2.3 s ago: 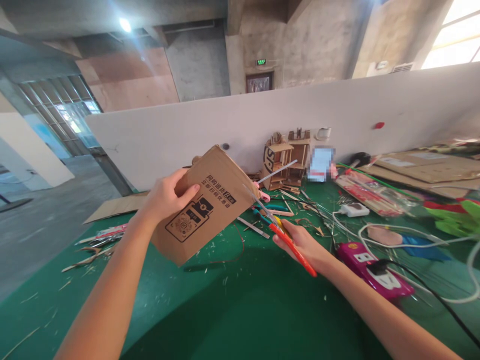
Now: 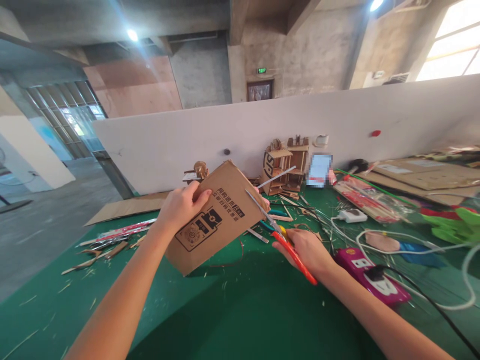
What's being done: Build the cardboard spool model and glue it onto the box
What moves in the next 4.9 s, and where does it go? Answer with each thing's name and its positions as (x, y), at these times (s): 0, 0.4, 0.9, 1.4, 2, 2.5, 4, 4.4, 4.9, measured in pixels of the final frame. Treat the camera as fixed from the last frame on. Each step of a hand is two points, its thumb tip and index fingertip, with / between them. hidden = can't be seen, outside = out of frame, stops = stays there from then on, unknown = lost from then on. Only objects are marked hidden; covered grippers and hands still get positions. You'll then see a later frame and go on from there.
printed cardboard sheet: (215, 217) (219, 219) (222, 220) (221, 219) (219, 216) (221, 217) (226, 224) stops
left hand: (208, 192)/(199, 198) (212, 194)/(203, 197) (214, 195)/(206, 198) (213, 193)/(205, 195) (211, 190)/(203, 194) (213, 192)/(200, 200) (220, 197)/(207, 204) (223, 197)/(211, 204) (221, 198)/(211, 203)

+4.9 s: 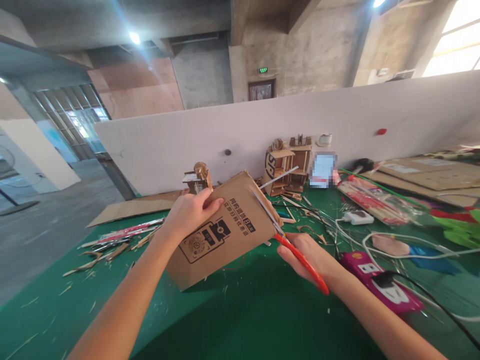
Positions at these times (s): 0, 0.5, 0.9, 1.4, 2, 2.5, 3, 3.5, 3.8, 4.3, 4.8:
printed cardboard sheet: (222, 229) (224, 230) (223, 234) (222, 227) (221, 231) (222, 230) (224, 229) (216, 228) (198, 197) (171, 207) (197, 182)
red and yellow scissors: (283, 239) (285, 240) (285, 241) (284, 240) (284, 241) (287, 239) (289, 238) (282, 239) (285, 241) (292, 254) (287, 247)
left hand: (220, 200)/(210, 205) (222, 203)/(209, 209) (222, 203)/(208, 210) (221, 200)/(208, 205) (221, 202)/(208, 209) (221, 203)/(208, 210) (222, 201)/(208, 209) (217, 203)/(205, 205) (197, 192)/(185, 194) (204, 218)/(218, 217) (219, 196)/(235, 188)
right hand: (275, 246)/(293, 257) (275, 242)/(295, 257) (275, 244)/(295, 257) (275, 249)/(294, 261) (276, 248)/(289, 261) (275, 246)/(297, 255) (277, 242)/(300, 255) (274, 249)/(295, 257) (277, 249)/(286, 258) (290, 273)/(275, 254) (279, 260)/(275, 255)

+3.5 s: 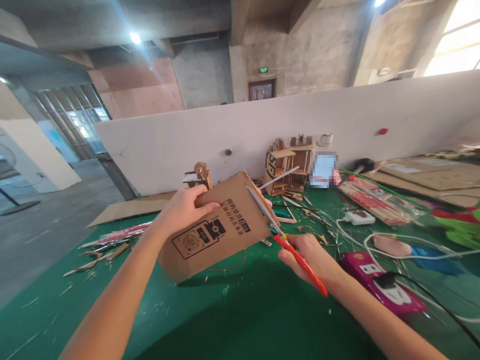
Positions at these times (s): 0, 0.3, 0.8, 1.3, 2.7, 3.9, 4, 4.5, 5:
printed cardboard sheet: (216, 228) (198, 197) (170, 208) (196, 184) (197, 195) (184, 193) (184, 192) (206, 208) (201, 226)
red and yellow scissors: (283, 239) (285, 241) (293, 254) (288, 248) (285, 242) (290, 245) (295, 243) (325, 224) (316, 223)
narrow cardboard strip: hidden hidden hidden hidden (253, 166) (262, 173) (255, 197) (282, 225) (282, 260)
left hand: (218, 204)/(206, 205) (197, 192)/(185, 194) (204, 218)/(218, 218) (219, 196)/(235, 188) (240, 208)/(255, 203) (231, 200)/(248, 196) (230, 199)/(246, 195) (242, 225)/(265, 226) (244, 247)/(273, 255)
right hand: (275, 250)/(296, 258) (278, 250)/(287, 258) (291, 274)/(275, 254) (280, 260)/(276, 255) (277, 244)/(287, 261) (285, 253)/(282, 266) (290, 245)/(282, 260) (292, 231)/(288, 230) (291, 239)/(287, 236)

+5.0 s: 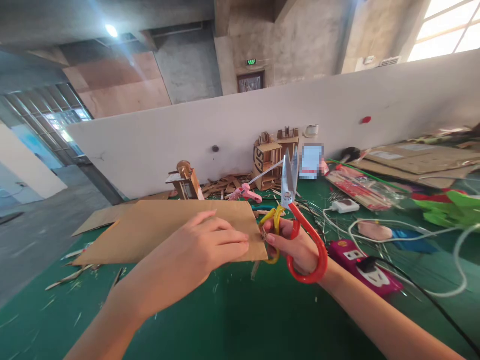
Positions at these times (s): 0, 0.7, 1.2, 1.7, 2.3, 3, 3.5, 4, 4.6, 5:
printed cardboard sheet: (174, 230) (165, 247) (183, 272) (201, 296) (200, 307) (163, 224) (187, 314) stops
red and yellow scissors: (293, 218) (288, 220) (313, 208) (294, 215) (264, 239) (273, 239) (276, 227) (273, 230) (275, 234) (295, 249)
narrow cardboard strip: (259, 258) (288, 293) (273, 250) hidden hidden hidden hidden hidden hidden hidden
small cardboard box model with discs on top: (187, 185) (187, 185) (187, 185) (187, 185) (187, 185) (187, 185) (187, 185) (193, 197) (194, 205) (191, 205)
left hand: (217, 249)/(247, 255) (220, 263)/(251, 266) unknown
right hand: (266, 236)/(266, 233) (261, 235)/(267, 234) (277, 209)/(286, 216) (266, 221)/(270, 227) (253, 247)/(261, 246) (263, 249)/(279, 252) (266, 228)/(277, 240) (263, 233)/(276, 243) (270, 235)/(286, 239) (301, 256)/(308, 245)

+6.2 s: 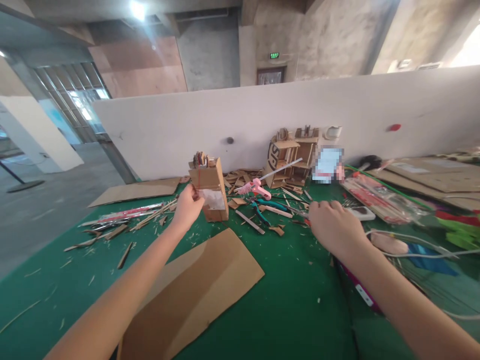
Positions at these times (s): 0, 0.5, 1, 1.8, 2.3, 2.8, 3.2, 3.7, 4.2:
printed cardboard sheet: (191, 293) (194, 292) (221, 303) (234, 299) (236, 293) (250, 281) (252, 283) (245, 289) (234, 291)
red and yellow scissors: (307, 219) (322, 224) stops
left hand: (203, 199)/(205, 188) (197, 194)/(199, 192) (183, 163)/(186, 171) (194, 201)/(197, 190) (196, 206)/(189, 201) (215, 214)/(211, 210) (219, 209)/(206, 193) (222, 212)/(214, 197) (223, 214)/(215, 200)
right hand: (313, 217)/(312, 216) (235, 286)/(237, 252) (258, 281)/(261, 254) (259, 277)/(250, 261) (238, 261)/(234, 240) (245, 246)/(235, 229) (241, 242)/(236, 230) (234, 249)/(234, 237) (239, 247)/(241, 247)

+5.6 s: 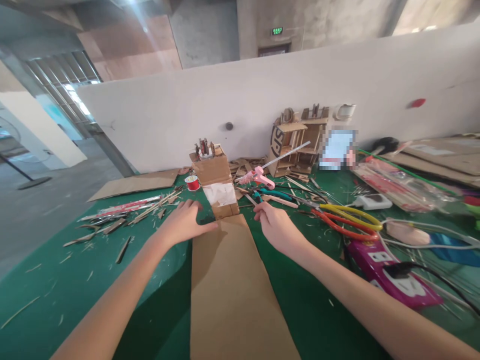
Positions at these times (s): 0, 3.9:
printed cardboard sheet: (233, 288) (235, 195)
left hand: (216, 224)/(204, 211) (230, 224)/(230, 200)

